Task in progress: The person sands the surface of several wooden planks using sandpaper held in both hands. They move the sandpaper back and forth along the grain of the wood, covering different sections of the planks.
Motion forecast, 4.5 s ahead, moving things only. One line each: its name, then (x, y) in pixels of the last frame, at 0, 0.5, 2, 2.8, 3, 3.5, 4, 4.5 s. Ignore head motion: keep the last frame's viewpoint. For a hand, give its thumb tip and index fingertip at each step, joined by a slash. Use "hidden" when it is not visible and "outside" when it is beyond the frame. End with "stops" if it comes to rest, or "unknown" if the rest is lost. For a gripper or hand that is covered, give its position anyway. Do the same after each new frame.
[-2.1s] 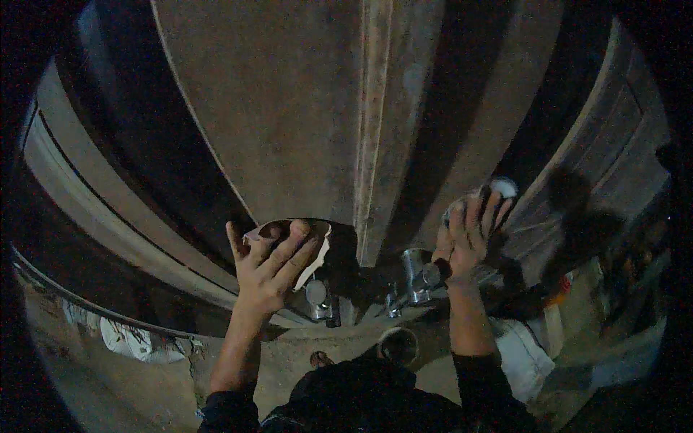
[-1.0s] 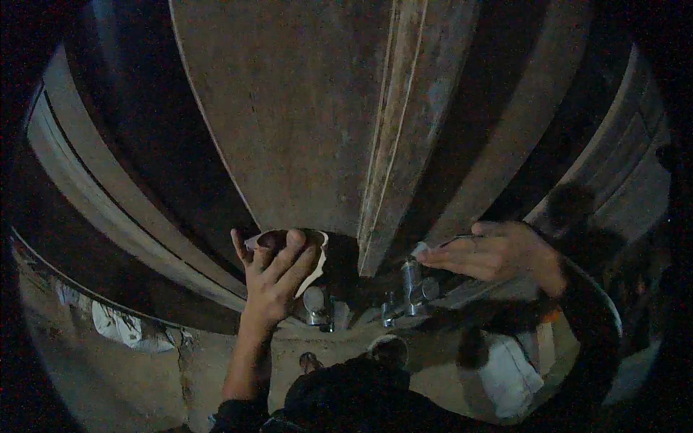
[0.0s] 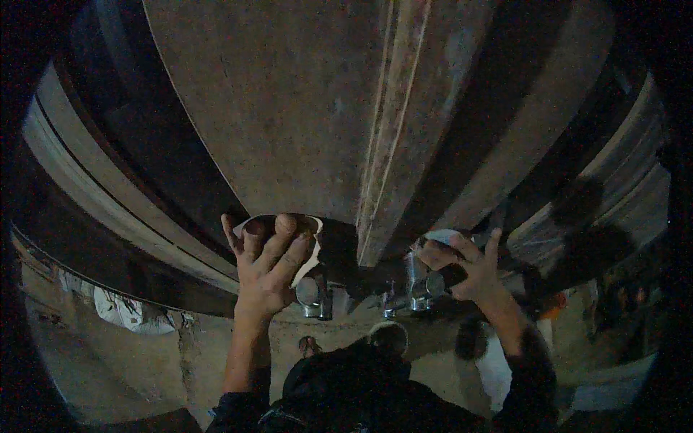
brown sandpaper with cream backing: (281, 239) (291, 230) (288, 224) (289, 219) (294, 224) (295, 234) (282, 231) (278, 230)
reddish sandpaper with pale blue backing: (442, 242) (452, 247) (508, 159) (496, 123) (445, 223) (445, 241) (431, 243) (456, 250)
left hand: (302, 256)/(305, 234) (315, 238)/(317, 229) (311, 223)/(313, 220) (312, 224)/(313, 217) (314, 226)/(316, 222) (317, 231)/(318, 235) (306, 226)/(305, 232) (300, 229)/(296, 228)
right hand: (425, 271)/(415, 247) (430, 270)/(417, 249) (454, 196)/(460, 155) (449, 177)/(448, 145) (443, 228)/(412, 212) (464, 244)/(426, 239) (450, 246)/(410, 240) (420, 257)/(414, 239)

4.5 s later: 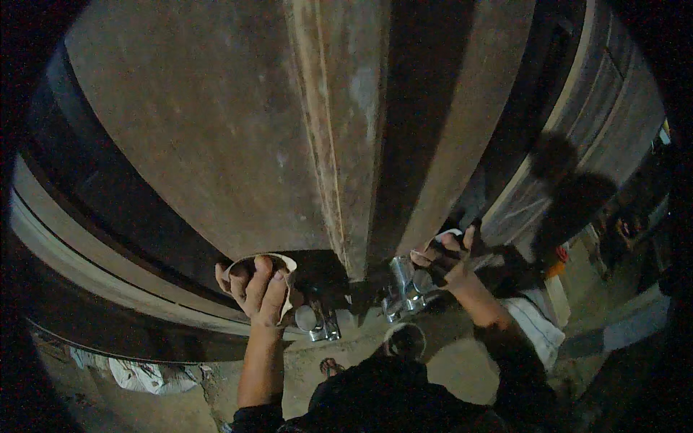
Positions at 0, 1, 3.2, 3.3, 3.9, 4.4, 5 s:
brown sandpaper with cream backing: (263, 277) (263, 271) (261, 253) (221, 179) hidden hidden hidden
reddish sandpaper with pale blue backing: (444, 245) (510, 50) (426, 305) (416, 292) (448, 282) (437, 187) (444, 182)
left hand: (285, 270)/(280, 271) (282, 270)/(282, 271) (294, 255)/(291, 195) (251, 204)/(229, 131) unknown
right hand: (410, 261)/(399, 246) (472, 116)/(477, 61) (405, 351)/(418, 330) (409, 345)/(422, 324) (427, 321)/(433, 296) (409, 228)/(408, 175) (416, 238)/(418, 166)

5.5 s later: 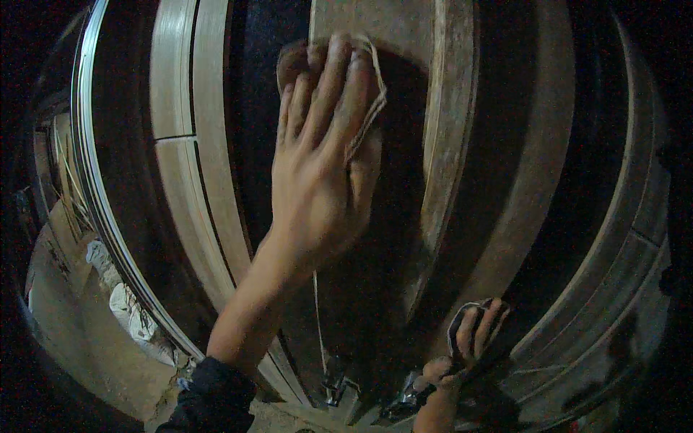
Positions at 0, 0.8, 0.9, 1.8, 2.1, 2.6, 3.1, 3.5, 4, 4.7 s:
brown sandpaper with cream backing: (331, 84) (369, 278) (371, 276) (361, 309) (344, 319) (338, 260) (347, 230) (330, 184) (326, 140) (286, 51)
reddish sandpaper with pale blue backing: (475, 326) (483, 335) (486, 335) (508, 337) (503, 340) (494, 342) (485, 343) (477, 344) (489, 338) (481, 324)
left hand: (342, 153)/(342, 96) (340, 325)/(366, 307) (346, 323)/(368, 302) (340, 343)/(354, 328) (342, 345)/(352, 329) (342, 317)/(335, 280) (348, 295)/(340, 251) (340, 260)/(326, 209) (340, 218)/(325, 160) (314, 94)/(308, 40)
right hand: (446, 344)/(466, 307) (450, 360)/(480, 314) (452, 362)/(482, 312) (484, 373)/(517, 325) (479, 373)/(518, 320) unknown

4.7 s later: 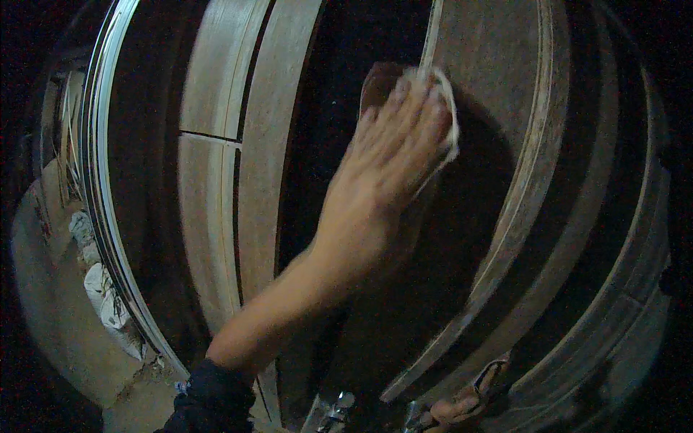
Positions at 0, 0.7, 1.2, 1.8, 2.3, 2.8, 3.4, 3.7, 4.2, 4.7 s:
brown sandpaper with cream backing: (409, 115) (397, 350) (385, 369) (481, 218) (477, 129) (433, 169) (435, 223) (400, 346) (385, 369) (368, 367)
reddish sandpaper with pale blue backing: (489, 379) (488, 392) (499, 396) (513, 384) (499, 387) (486, 391) (489, 387) (495, 378) (492, 381) (481, 394)
left hand: (426, 174)/(439, 115) (387, 367)/(424, 340) (366, 384)/(402, 363) (442, 313)/(480, 271) (464, 226)/(500, 161) (412, 259)/(451, 215) (418, 294)/(449, 248) (379, 369)/(414, 347) (363, 388)/(396, 373) (369, 381)/(387, 362)
right hand: (471, 396)/(497, 368) (475, 411)/(501, 385) (483, 415)/(506, 377) (491, 406)/(516, 372) (476, 401)/(504, 374) (462, 404)/(492, 382) (458, 396)/(492, 370) (471, 384)/(502, 353) (472, 381)/(499, 348) (462, 391)/(485, 362)

